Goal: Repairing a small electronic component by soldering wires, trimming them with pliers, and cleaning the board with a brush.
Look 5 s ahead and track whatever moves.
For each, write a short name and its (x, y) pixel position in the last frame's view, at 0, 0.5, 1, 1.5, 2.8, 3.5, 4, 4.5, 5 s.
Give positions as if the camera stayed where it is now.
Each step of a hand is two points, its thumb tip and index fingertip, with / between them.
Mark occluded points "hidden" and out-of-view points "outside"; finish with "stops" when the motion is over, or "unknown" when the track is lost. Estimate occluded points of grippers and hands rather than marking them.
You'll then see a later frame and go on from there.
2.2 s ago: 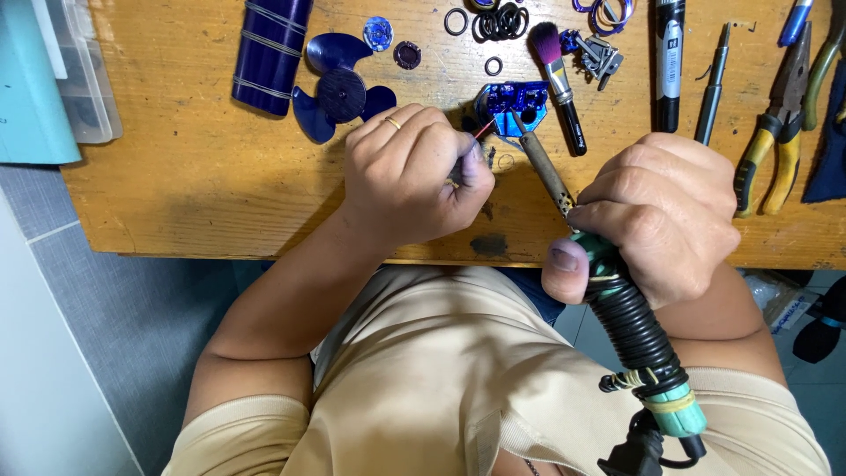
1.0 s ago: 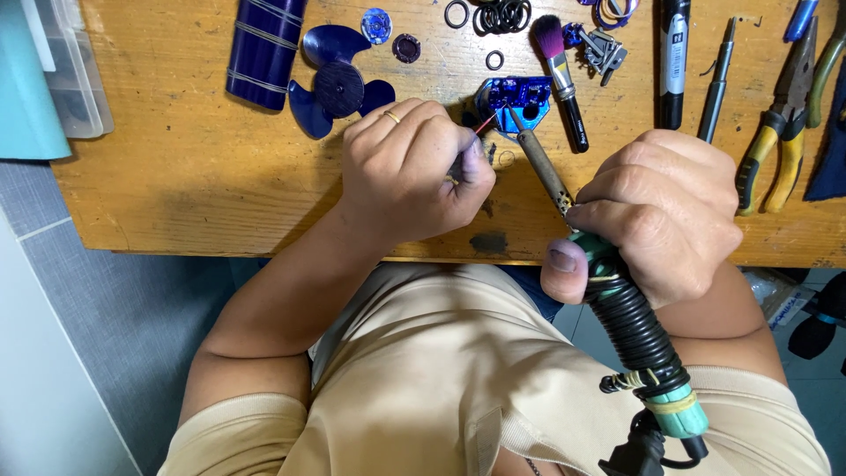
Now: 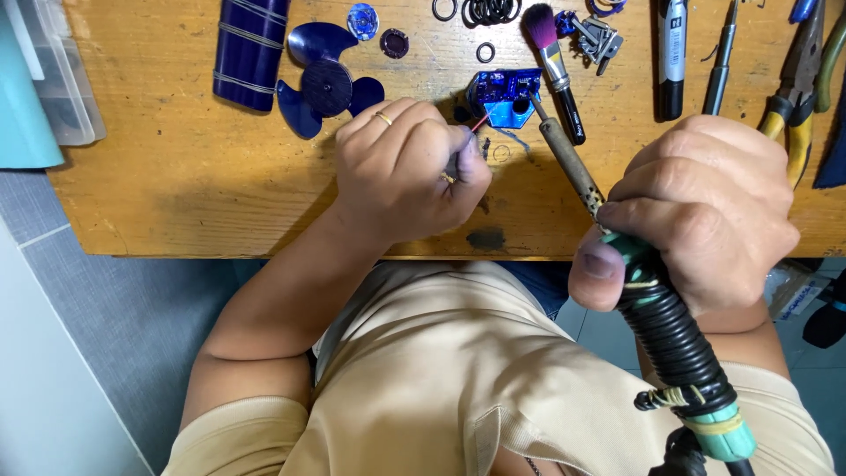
soldering iron with teal handle: (640, 283) (592, 283) (586, 283) (580, 278) (574, 276) (567, 273) stops
short red wire: (480, 122) (479, 122) (484, 118) (486, 113) (487, 111) stops
left hand: (462, 136)/(451, 147) (464, 132)/(455, 145) (464, 129)/(458, 136) stops
right hand: (588, 248)/(604, 209) (549, 280)/(573, 224) (538, 266)/(569, 222) (532, 257)/(563, 217) (528, 257)/(559, 218) (516, 254)/(553, 217) stops

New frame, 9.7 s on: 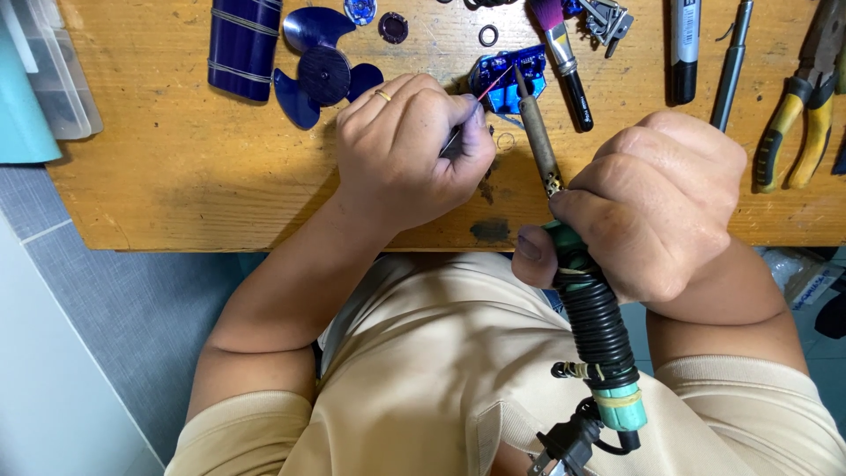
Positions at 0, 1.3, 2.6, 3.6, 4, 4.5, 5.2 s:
soldering iron with teal handle: (576, 262) (727, 211) (634, 212) stops
small blue circuit board: (512, 65) (512, 65) (497, 72) (460, 17) (452, 13) (441, 5) (453, 6)
green-handled cutting pliers: hidden outside outside outside outside outside (582, 17)
yellow-handled long-nose pliers: (809, 89) (809, 89) (845, 110) (808, 80) stops
metal tweezers: (449, 140) (443, 160) (393, 178) stops
left hand: (469, 104)/(460, 112) (488, 197)/(459, 234) (486, 127)/(529, 25) (449, 48)/outside (454, 55)/outside (476, 75)/outside (487, 60)/outside
right hand: (521, 230)/(560, 203) (636, 140)/(689, 112) (806, 144)/outside outside outside (632, 35)/(637, 30) (593, 116)/(628, 98)

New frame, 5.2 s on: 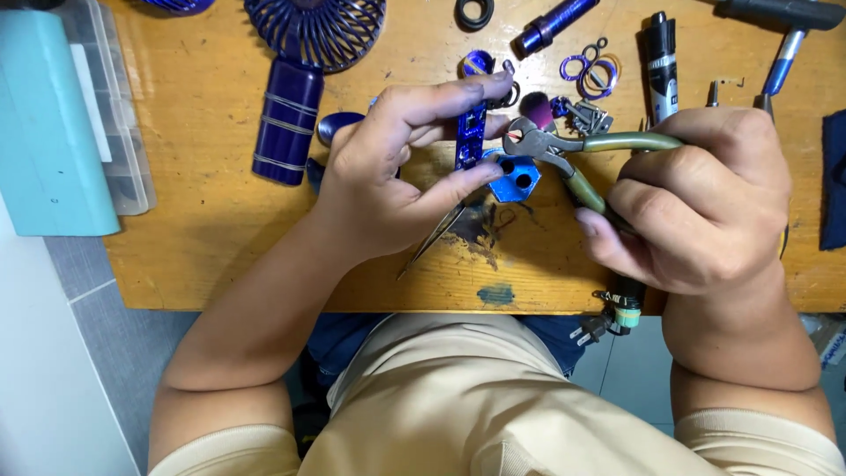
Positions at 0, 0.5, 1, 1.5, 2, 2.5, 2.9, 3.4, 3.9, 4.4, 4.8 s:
small blue circuit board: (471, 135) (474, 134) (475, 145) (479, 153) (483, 162) (486, 174) (477, 159) (483, 175) (486, 174) (490, 181) (495, 182)
green-handled cutting pliers: (571, 156) (563, 152) (557, 162) (554, 171) (555, 180) (553, 192) (571, 170) (555, 187) (553, 186) (553, 195) (556, 197)
left hand: (498, 170)/(471, 96) (507, 181)/(482, 82) (502, 181)/(489, 94) (509, 187)/(497, 107) (510, 197)/(497, 112) (508, 205)/(512, 121) (495, 214)/(496, 104) (501, 225)/(505, 127) (508, 222)/(505, 124) (515, 227)/(512, 136) (514, 226)/(514, 137)
right hand: (588, 212)/(617, 196) (568, 197)/(608, 189) (561, 202)/(607, 195) (560, 210)/(606, 202) (557, 216)/(625, 223) (564, 226)/(633, 231) (592, 208)/(618, 188) (577, 215)/(603, 193) (572, 213)/(604, 198) (557, 221)/(606, 215) (562, 220)/(612, 222)

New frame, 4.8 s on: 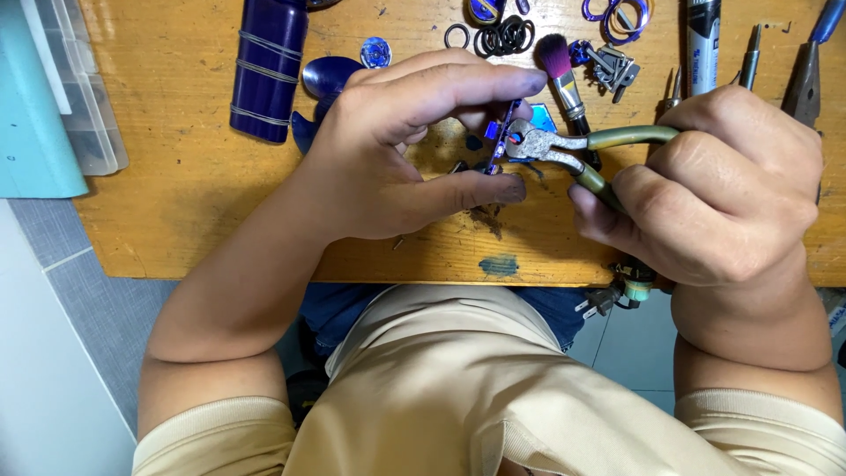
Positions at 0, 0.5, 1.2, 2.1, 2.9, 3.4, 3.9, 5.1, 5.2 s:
small blue circuit board: (502, 136) (502, 144) (489, 107) (493, 129) (497, 139) (496, 143) (481, 120) (461, 110) (448, 89)
green-handled cutting pliers: (576, 152) (578, 156) (595, 129) (589, 145) (583, 149) (580, 155) (746, 150) (699, 222) (699, 222)
yellow-handled long-nose pliers: (802, 90) (802, 90) (802, 90) (802, 90) (802, 90) (802, 90) (802, 90) (722, 143) (693, 111)
left hand: (523, 189)/(528, 81) (521, 193)/(532, 96) (508, 172)/(508, 45) (515, 182)/(511, 78) (523, 189)/(520, 90) (523, 186)/(525, 93) (504, 176)/(482, 75) (435, 165)/(496, 56) (452, 145)/(475, 33)
right hand: (577, 184)/(632, 186) (581, 187)/(634, 184) (593, 168)/(657, 159) (585, 184)/(644, 180) (580, 182)/(635, 185) (575, 193)/(633, 186) (735, 179)/(764, 213) (736, 171)/(771, 160) (705, 126)/(735, 165)

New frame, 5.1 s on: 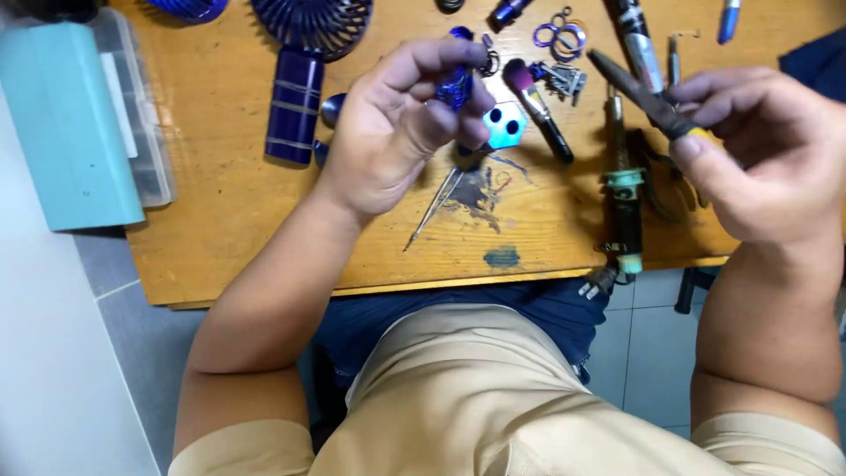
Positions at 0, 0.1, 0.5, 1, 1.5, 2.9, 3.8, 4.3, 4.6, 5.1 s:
small blue circuit board: (455, 89) (444, 76) (426, 56) (432, 93) (438, 95) (434, 100) (441, 91) (439, 95) (439, 98) (444, 89)
yellow-handled long-nose pliers: (668, 116) (637, 93) (590, 83) (562, 119) (560, 115) (561, 120) (566, 114) (567, 120) (567, 121) (567, 107)
left hand: (441, 117)/(476, 57) (451, 108)/(458, 40) (444, 97)/(429, 17) (461, 153)/(425, 54) (473, 151)/(428, 55) (461, 154)/(416, 62) (475, 150)/(431, 52) (463, 151)/(433, 56) (460, 149)/(431, 61) (475, 151)/(441, 42)
right hand: (683, 134)/(708, 121) (647, 99)/(678, 126) (606, 111)/(619, 89) (575, 147)/(600, 122) (572, 146)/(600, 125) (572, 154)/(599, 130) (580, 148)/(610, 124) (578, 154)/(606, 127) (579, 152)/(605, 127) (582, 141)/(608, 118)

